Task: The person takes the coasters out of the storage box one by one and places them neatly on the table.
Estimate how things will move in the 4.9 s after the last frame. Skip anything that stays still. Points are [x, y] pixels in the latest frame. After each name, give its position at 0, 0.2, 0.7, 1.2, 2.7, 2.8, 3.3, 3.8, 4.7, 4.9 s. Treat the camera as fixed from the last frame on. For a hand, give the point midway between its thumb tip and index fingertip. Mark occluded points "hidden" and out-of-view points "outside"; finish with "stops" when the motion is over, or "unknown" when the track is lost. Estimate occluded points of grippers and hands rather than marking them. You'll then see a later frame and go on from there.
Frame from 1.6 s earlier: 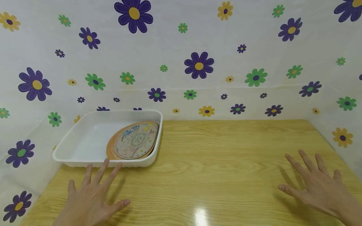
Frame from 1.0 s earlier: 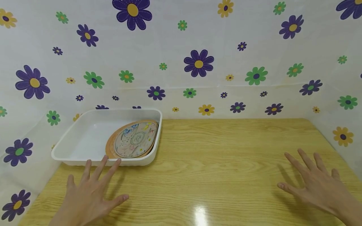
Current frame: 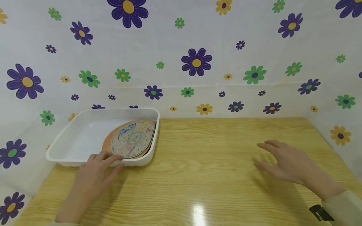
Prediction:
right hand: [245, 152] [239, 147] [222, 139] [194, 138] [150, 135] [149, 135] [144, 131] [146, 128] [141, 133] [143, 131]

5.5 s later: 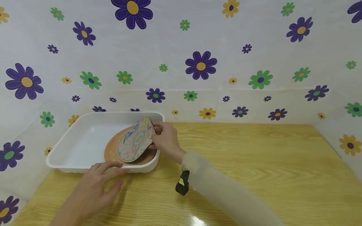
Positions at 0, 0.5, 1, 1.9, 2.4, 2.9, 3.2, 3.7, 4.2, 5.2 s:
small pastel floral coaster: [137, 140] [142, 138] [149, 137] [159, 134] [163, 132] [169, 130] [174, 129] [181, 128] [191, 127] [207, 131]
right hand: [149, 129] [154, 129] [161, 129] [172, 127] [177, 126] [184, 124] [189, 124] [196, 123] [206, 124] [221, 129]

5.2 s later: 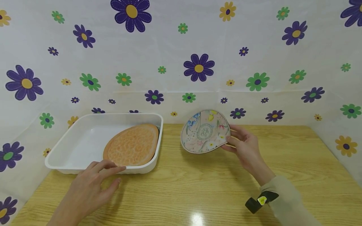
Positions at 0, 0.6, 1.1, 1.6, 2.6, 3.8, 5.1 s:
small pastel floral coaster: [205, 132] [203, 135] [195, 135] [190, 140] stops
right hand: [218, 130] [216, 131] [207, 132] [201, 132] [203, 135] [202, 135] [160, 133]

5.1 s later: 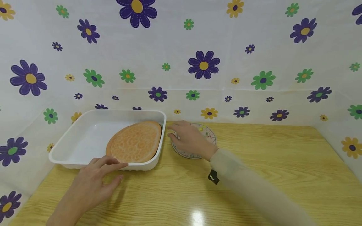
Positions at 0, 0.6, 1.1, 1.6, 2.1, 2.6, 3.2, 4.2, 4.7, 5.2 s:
large orange round coaster: [134, 143] [134, 143] [134, 143] [133, 141] [131, 139] [131, 138] [133, 136] [137, 135] [142, 134] [146, 133]
right hand: [163, 131] [150, 128] [146, 129] [145, 123] [142, 122] [143, 122] [147, 122] [154, 122] [160, 121] [164, 121]

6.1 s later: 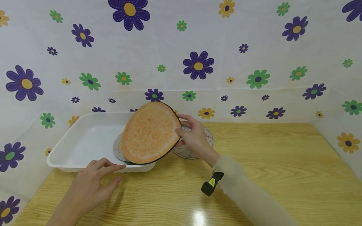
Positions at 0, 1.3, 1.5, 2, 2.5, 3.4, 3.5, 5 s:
large orange round coaster: [151, 133] [164, 131] [167, 131] [174, 132] [182, 132] [201, 132] [204, 131] [236, 137]
right hand: [171, 121] [185, 120] [187, 120] [194, 122] [201, 122] [219, 124] [223, 124] [252, 133]

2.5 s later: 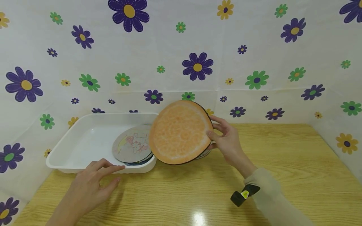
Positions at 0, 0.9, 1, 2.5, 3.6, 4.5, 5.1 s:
large orange round coaster: [181, 132] [200, 132] [204, 132] [235, 137] [256, 139] [274, 140] [287, 140]
right hand: [201, 123] [218, 124] [223, 125] [251, 133] [272, 138] [289, 141] [303, 142]

